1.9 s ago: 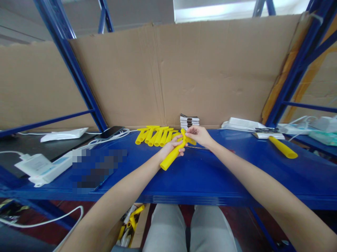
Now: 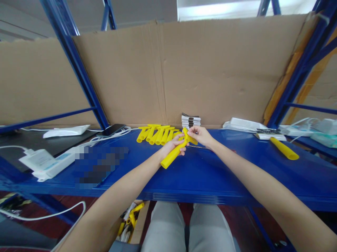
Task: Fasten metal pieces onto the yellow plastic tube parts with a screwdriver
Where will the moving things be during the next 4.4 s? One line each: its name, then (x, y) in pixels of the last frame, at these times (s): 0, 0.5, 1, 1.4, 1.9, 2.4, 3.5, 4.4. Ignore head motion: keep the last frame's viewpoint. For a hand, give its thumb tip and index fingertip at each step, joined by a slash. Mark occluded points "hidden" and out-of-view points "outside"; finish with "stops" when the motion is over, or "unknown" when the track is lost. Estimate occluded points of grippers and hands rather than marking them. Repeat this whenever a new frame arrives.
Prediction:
yellow plastic T-shaped scraper handle: (175, 153) (174, 152) (174, 152) (174, 152) (174, 152) (174, 152) (170, 147) (172, 149)
red-handled screwdriver: (214, 148) (214, 148) (214, 148) (214, 148) (214, 148) (214, 148) (212, 150) (217, 133)
left hand: (185, 141)/(187, 133) (183, 140)/(187, 131) (186, 141)/(188, 134) (186, 142)/(189, 135) (186, 142)/(190, 134) (186, 143)/(190, 135) (178, 133)/(177, 127) (181, 136)/(179, 129)
right hand: (186, 132)/(189, 133) (188, 131)/(190, 132) (190, 132)/(191, 133) (190, 133)/(191, 134) (188, 134)/(189, 131) (186, 135)/(189, 133) (211, 154)/(216, 150) (218, 135)/(219, 135)

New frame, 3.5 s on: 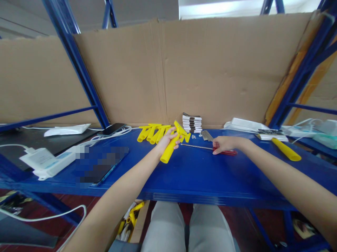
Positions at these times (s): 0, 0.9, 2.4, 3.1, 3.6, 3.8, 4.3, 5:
red-handled screwdriver: (213, 150) (218, 133) (217, 135) (215, 136) (209, 135) (209, 136) (207, 135) (206, 133)
right hand: (212, 154)/(217, 150) (219, 135)/(220, 135) (217, 137)/(220, 137) (215, 138)/(218, 142) (213, 139)/(218, 140) (213, 140)/(216, 140) (210, 138)/(212, 139) (209, 138)/(212, 136)

